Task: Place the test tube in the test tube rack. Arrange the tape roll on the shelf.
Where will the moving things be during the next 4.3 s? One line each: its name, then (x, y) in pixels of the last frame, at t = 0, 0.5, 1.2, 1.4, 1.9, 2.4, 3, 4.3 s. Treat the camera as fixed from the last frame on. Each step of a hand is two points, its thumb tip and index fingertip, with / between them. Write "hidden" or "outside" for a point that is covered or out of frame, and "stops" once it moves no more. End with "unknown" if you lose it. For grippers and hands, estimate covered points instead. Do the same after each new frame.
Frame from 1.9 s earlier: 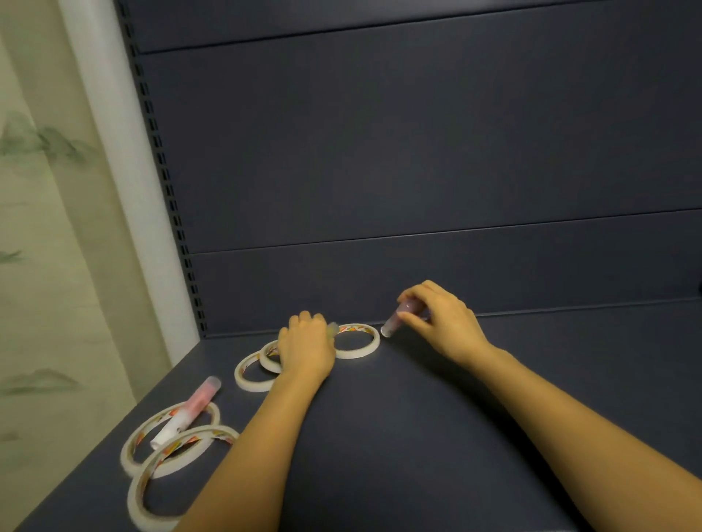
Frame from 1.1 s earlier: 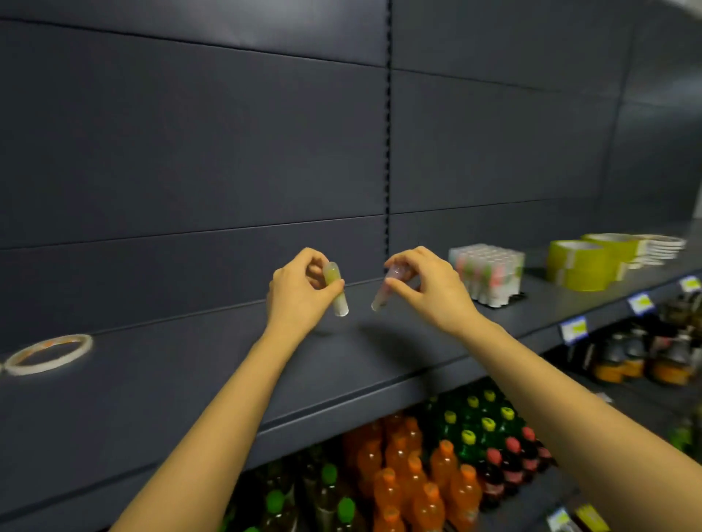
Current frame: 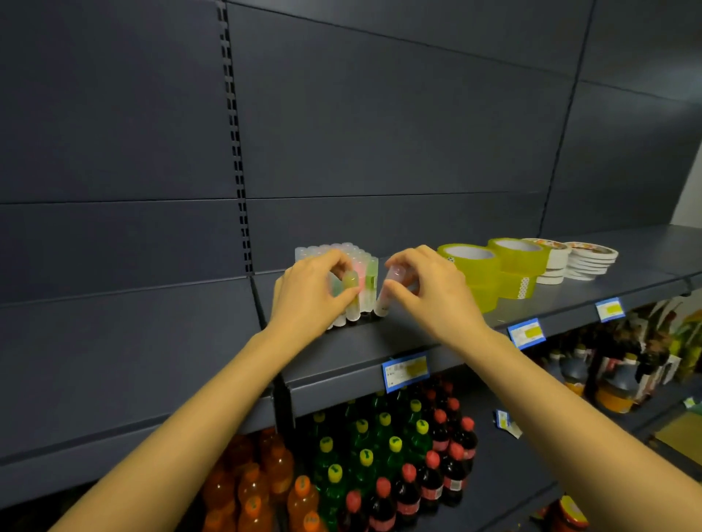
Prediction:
yellow translucent tube: (351, 295) (358, 295) (367, 291) hidden hidden hidden hidden hidden
left hand: (357, 283)/(352, 273) (365, 272)/(346, 265) (274, 285)/(256, 275) (208, 327)/(175, 314) unknown
right hand: (386, 279)/(386, 264) (372, 279)/(371, 260) (360, 242)/(349, 242) (292, 275)/(269, 261) outside unknown

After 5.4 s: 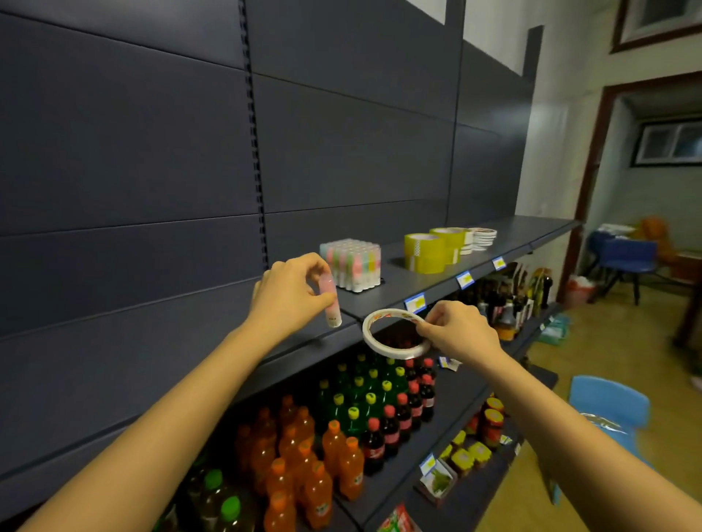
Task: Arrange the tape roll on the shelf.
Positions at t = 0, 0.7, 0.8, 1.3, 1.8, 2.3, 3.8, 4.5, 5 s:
pink translucent tube: (329, 299) (399, 252) (396, 253) (391, 260) hidden hidden hidden hidden hidden
thin white tape roll: (396, 333) (456, 274) (454, 269) (436, 251) (462, 240) (490, 225) hidden hidden hidden
left hand: (334, 290)/(332, 278) (401, 243)/(396, 237) (399, 244)/(394, 237) (393, 245)/(385, 239) (430, 233)/(417, 228) (462, 213)/(451, 209) (473, 264)/(460, 267) (433, 372)/(402, 385) (197, 481)/(132, 514)
right hand: (413, 320)/(423, 329) (465, 266)/(473, 271) (463, 262)/(472, 266) (441, 244)/(448, 246) (462, 234)/(471, 234) (492, 222)/(498, 223) (461, 258)/(445, 251) (379, 330)/(349, 321) (188, 390)/(155, 385)

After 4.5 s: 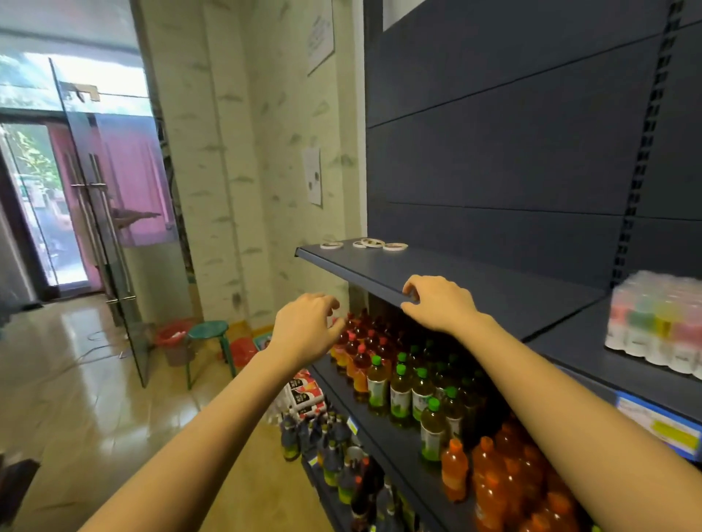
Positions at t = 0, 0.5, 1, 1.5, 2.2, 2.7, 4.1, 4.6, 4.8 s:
thin white tape roll: (373, 241) (373, 241) (373, 241) (373, 241) (372, 244) (374, 238) outside hidden hidden
thin white tape roll: (395, 247) (395, 247) (395, 247) (395, 247) (394, 247) (395, 249) outside hidden hidden
left hand: (345, 307)/(339, 298) (324, 278)/(321, 275) (331, 246)/(329, 247) (351, 234)/(349, 237) (366, 239)/(359, 240) (366, 232)/(363, 239) outside outside unknown
right hand: (400, 298)/(402, 284) (369, 273)/(372, 267) (369, 251)/(372, 248) (391, 241)/(399, 243) (396, 243)/(401, 251) (404, 245)/(402, 249) outside unknown

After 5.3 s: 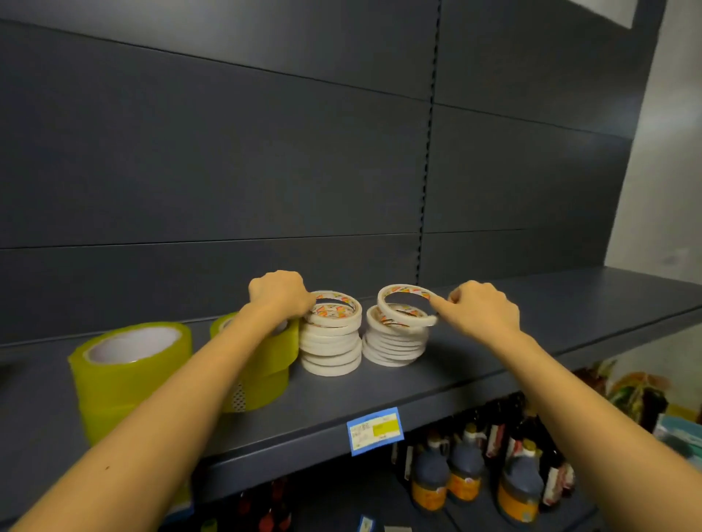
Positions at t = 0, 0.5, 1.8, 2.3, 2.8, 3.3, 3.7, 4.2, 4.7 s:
left hand: (309, 292)/(295, 301) (274, 270)/(255, 272) unknown
right hand: (428, 290)/(452, 319) (377, 267)/(392, 276) unknown

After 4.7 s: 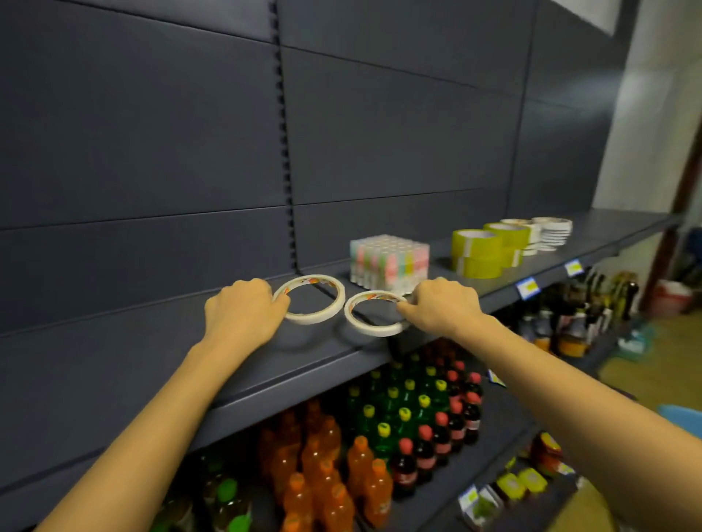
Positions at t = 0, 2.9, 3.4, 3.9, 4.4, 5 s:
thin white tape roll: (309, 298) (522, 220) stops
thin white tape roll: (377, 313) (566, 216) hidden hidden hidden hidden
stack of white tape rolls: (553, 231) (572, 225) (552, 227) (552, 226) (546, 229) (547, 230)
left hand: (279, 287)/(264, 314) (554, 214)/(569, 215) (528, 215)/(526, 222) (532, 205)/(538, 214) (527, 207)/(533, 217) (527, 211)/(534, 216)
right hand: (395, 296)/(414, 302) (553, 212)/(537, 231) (546, 211)/(536, 220) (548, 205)/(533, 217) (545, 206)/(529, 216) (549, 206)/(537, 213)

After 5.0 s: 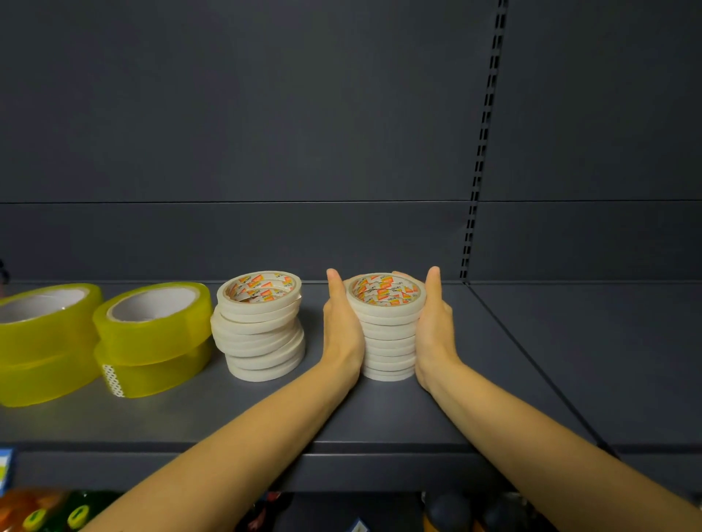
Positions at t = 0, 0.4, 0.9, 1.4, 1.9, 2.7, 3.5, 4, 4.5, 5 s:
stack of white tape rolls: (387, 327) (421, 332) (427, 331) stops
stack of white tape rolls: (260, 326) (260, 326) (260, 326) (264, 325) (286, 320) (296, 323) (291, 324) (293, 324) (296, 328) (298, 329)
left hand: (331, 269)/(382, 284) (367, 278)/(414, 291) (295, 336)/(296, 327) (231, 308)/(231, 298) (229, 280)/(269, 287) (233, 264)/(295, 285) (240, 261)/(290, 284) (227, 262)/(289, 282) (229, 265)/(291, 285) (236, 268)/(292, 286)
right hand: (430, 267)/(385, 279) (471, 272)/(421, 285) (509, 277)/(503, 265) (314, 263)/(303, 268) (324, 254)/(280, 264) (345, 269)/(292, 288) (333, 264)/(289, 280) (335, 266)/(294, 287) (342, 272)/(310, 293) (339, 273)/(301, 290)

